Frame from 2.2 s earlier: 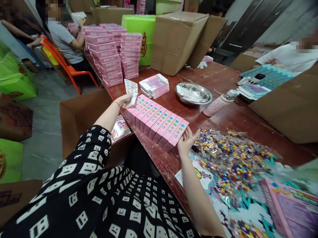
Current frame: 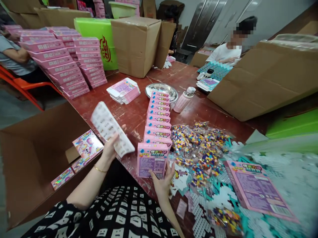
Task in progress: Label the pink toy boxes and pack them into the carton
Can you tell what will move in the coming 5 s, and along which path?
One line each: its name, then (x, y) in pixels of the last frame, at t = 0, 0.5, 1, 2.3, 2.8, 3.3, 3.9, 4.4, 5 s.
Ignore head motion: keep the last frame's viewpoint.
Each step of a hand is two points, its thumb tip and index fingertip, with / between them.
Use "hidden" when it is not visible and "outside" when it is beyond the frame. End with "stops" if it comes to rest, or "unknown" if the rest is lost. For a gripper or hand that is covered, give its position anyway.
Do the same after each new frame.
white label sticker sheet: (112, 129) (132, 148) (137, 153) (138, 153) (139, 157) (134, 152) (135, 152) stops
left hand: (120, 135)/(121, 131) (139, 154)/(139, 148) (136, 163)/(139, 154) (143, 148)/(141, 141) (143, 151)/(140, 144) (136, 148)/(134, 141) (136, 148)/(134, 141) (138, 149)/(137, 142) (138, 145)/(137, 142)
right hand: (153, 168)/(174, 162) (160, 174)/(182, 169) (148, 168)/(165, 142) (157, 166)/(180, 161) (155, 159)/(185, 151) (160, 154)/(178, 137) (160, 139)/(166, 122) (158, 137)/(158, 123) (160, 129)/(160, 128)

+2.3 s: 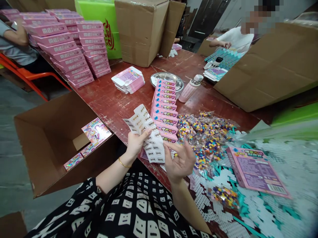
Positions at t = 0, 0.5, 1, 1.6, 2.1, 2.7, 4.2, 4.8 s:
white label sticker sheet: (148, 134) (148, 137) (142, 135) (143, 135) (144, 136) (145, 135) (155, 154) (157, 158)
left hand: (152, 130)/(149, 124) (152, 132)/(148, 127) (145, 130)/(142, 125) (144, 131)/(141, 126) (146, 132)/(144, 127) (146, 128)/(145, 126) (150, 129)/(150, 131) (144, 133)/(144, 135)
right hand: (166, 145)/(189, 137) (164, 139)/(194, 128) (167, 135)/(186, 119) (167, 123)/(173, 108) (164, 122)/(165, 109) (166, 115)/(166, 115) (161, 142)/(176, 135) (166, 109)/(166, 99)

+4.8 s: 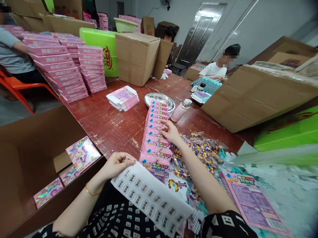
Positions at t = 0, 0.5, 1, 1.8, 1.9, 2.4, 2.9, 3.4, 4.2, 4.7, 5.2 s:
white label sticker sheet: (151, 197) (153, 193) (153, 187) (148, 180) (152, 189) (149, 200) (146, 203) (141, 200) (119, 173) (116, 167) (126, 159)
left hand: (137, 163)/(136, 164) (139, 162)/(139, 164) (138, 159)/(139, 160) (143, 162)/(142, 164) (145, 165)/(142, 168) (144, 165)/(142, 172) (147, 172)/(147, 173) (140, 159)/(142, 176) (109, 146)/(106, 153) (107, 144)/(105, 149) (99, 135)/(103, 142)
right hand: (159, 132)/(159, 122) (160, 126)/(159, 116) (159, 120)/(161, 120) (147, 169)/(150, 174) (150, 168)/(150, 172) (151, 169)/(155, 157) (155, 173)/(159, 164) (152, 171)/(155, 173) (161, 114)/(160, 108) (161, 110)/(162, 111) (168, 134)/(160, 132)

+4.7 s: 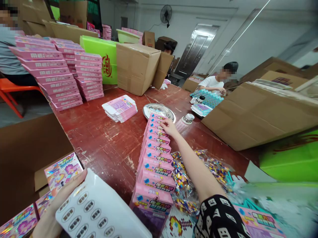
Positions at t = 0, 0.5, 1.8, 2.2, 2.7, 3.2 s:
white label sticker sheet: (99, 212) (114, 207) (136, 226) (126, 218) (94, 199) (102, 176)
left hand: (92, 175)/(88, 181) (77, 171)/(85, 174) (93, 224)/(102, 200) (83, 201)/(87, 197) (124, 211)/(120, 189) (128, 175)/(123, 167)
right hand: (160, 124)/(161, 126) (171, 166)/(160, 157) (171, 228)/(173, 202) (170, 221)/(169, 221) (142, 218)/(140, 211) (148, 182)/(152, 169)

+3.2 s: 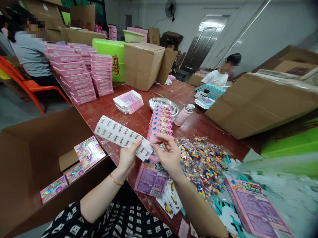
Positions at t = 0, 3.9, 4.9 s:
row of pink toy boxes: (159, 138) (155, 174) (149, 173)
white label sticker sheet: (124, 138) (137, 122) (213, 154)
left hand: (141, 138)/(136, 137) (146, 124)/(150, 127) (148, 124)/(156, 132)
right hand: (155, 140)/(158, 132) (155, 121)/(160, 127) (223, 164)/(230, 162)

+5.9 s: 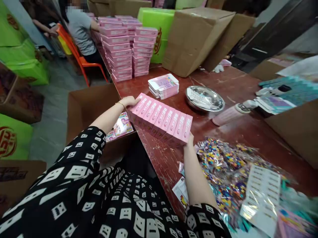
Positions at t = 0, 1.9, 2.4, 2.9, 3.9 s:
row of pink toy boxes: (160, 119) (155, 89) (142, 60) (154, 95) (163, 109)
left hand: (142, 98)/(135, 105) (106, 102)/(116, 99) unknown

